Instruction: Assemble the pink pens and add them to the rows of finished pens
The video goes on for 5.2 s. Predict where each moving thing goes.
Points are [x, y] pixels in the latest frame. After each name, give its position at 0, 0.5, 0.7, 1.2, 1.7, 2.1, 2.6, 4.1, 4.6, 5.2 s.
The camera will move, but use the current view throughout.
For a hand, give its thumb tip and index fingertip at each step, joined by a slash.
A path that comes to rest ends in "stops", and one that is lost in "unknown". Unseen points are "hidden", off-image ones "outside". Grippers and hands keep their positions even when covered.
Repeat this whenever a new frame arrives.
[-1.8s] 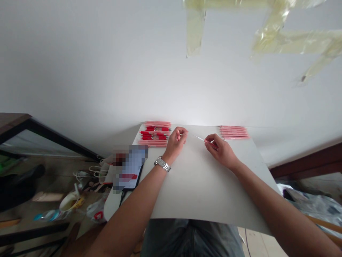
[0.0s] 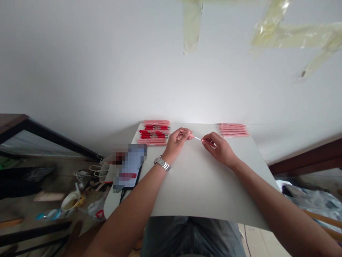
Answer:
pink pen barrel: [186, 135] [189, 137] [190, 138] [192, 139] [194, 138] [195, 135] [195, 135] [196, 135] stops
left hand: [190, 132]/[191, 134] [196, 137]/[196, 136] [196, 139]/[196, 137] [198, 140]/[198, 139] [197, 139]/[198, 137] [192, 134]/[193, 133] [192, 135]/[195, 135] [190, 132]/[191, 133] stops
right hand: [204, 143]/[204, 142] [203, 144]/[202, 143] [203, 144]/[202, 143] [203, 144]/[201, 143] [203, 145]/[205, 139] [206, 140]/[208, 139] [208, 138]/[206, 142] [210, 137]/[209, 140] [208, 138]/[209, 135] [207, 139]/[209, 133]

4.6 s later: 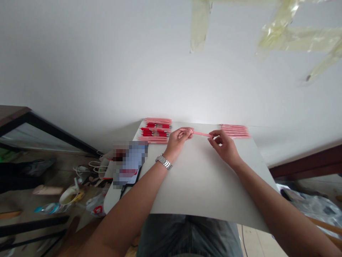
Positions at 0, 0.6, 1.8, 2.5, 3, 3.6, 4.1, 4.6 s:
right hand: [209, 139]/[210, 136] [209, 139]/[211, 133] [210, 138]/[211, 139] [214, 135]/[213, 144] [209, 139]/[211, 135] stops

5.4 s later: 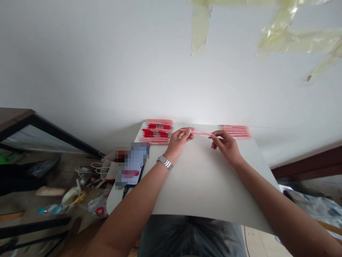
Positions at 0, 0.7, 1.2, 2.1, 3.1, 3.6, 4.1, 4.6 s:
pink pen barrel: [199, 133] [206, 145] [206, 146] [204, 146] [204, 145] [205, 143] [221, 134] [230, 126]
left hand: [191, 130]/[192, 132] [207, 150]/[206, 148] [207, 149]/[207, 151] [207, 148]/[206, 148] [207, 148]/[205, 148] [206, 147]/[205, 147] [198, 138]/[197, 138] [196, 135]/[195, 137]
right hand: [212, 137]/[213, 136] [221, 132]/[217, 133] [212, 137]/[212, 130] [208, 142]/[210, 131] [208, 141]/[210, 132] [209, 141]/[210, 130] [221, 134]/[222, 131] [233, 130]/[230, 127]

